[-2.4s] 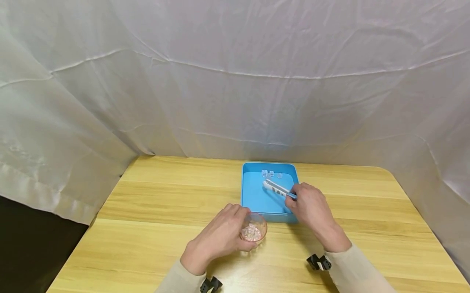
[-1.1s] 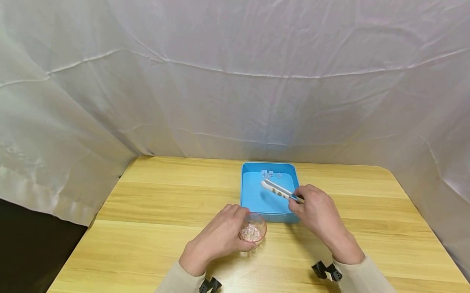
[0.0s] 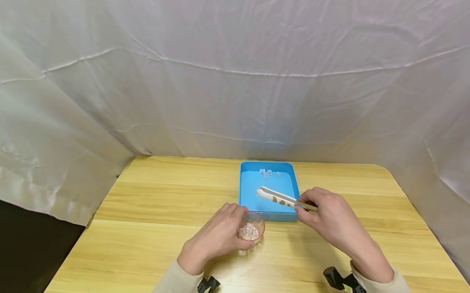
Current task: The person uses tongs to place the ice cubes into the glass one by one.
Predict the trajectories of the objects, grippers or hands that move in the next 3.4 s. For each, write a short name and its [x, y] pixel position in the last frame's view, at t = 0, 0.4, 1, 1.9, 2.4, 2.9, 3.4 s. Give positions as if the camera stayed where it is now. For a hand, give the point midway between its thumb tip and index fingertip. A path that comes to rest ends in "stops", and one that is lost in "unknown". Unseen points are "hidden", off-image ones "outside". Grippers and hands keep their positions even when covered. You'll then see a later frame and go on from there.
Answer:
white-tipped metal tongs: [286, 200] [285, 211] [281, 221] [280, 224] [280, 226] [284, 218] [288, 204]
clear ice cube: [261, 190] [256, 202] [251, 217] [251, 221] [250, 230] hidden hidden
right hand: [298, 208] [297, 218] [296, 226] [293, 228] [293, 229] [298, 223] [301, 212]

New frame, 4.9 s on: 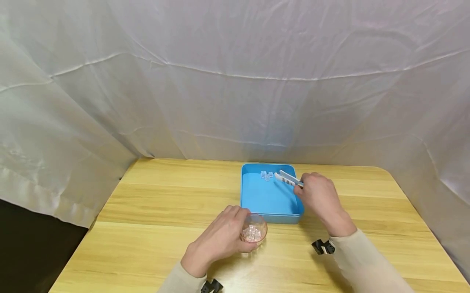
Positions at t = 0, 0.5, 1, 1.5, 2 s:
white-tipped metal tongs: [293, 181] [292, 181] [289, 184] [286, 191] [285, 194]
clear ice cube: [278, 175] [278, 175] [276, 178] [272, 183] [269, 186]
right hand: [301, 188] [299, 188] [297, 189] [294, 197] [292, 200]

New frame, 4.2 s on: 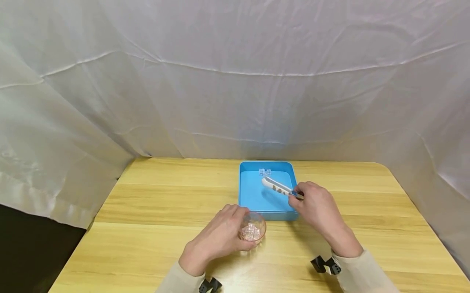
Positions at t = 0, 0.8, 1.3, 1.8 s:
white-tipped metal tongs: [284, 190] [284, 192] [286, 194] [287, 201]
clear ice cube: [265, 181] [263, 181] [263, 183] [261, 190]
right hand: [295, 197] [295, 199] [296, 201] [298, 209]

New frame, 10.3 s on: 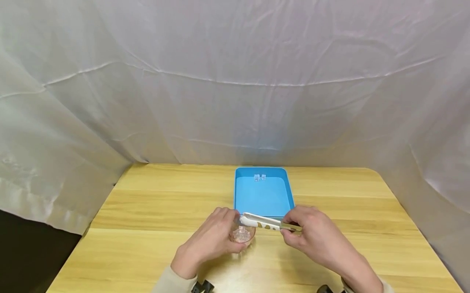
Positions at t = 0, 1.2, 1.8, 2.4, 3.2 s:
white-tipped metal tongs: [272, 224] [270, 227] [273, 221] [283, 190] [281, 182]
right hand: [284, 230] [282, 233] [284, 228] [294, 200] [290, 189]

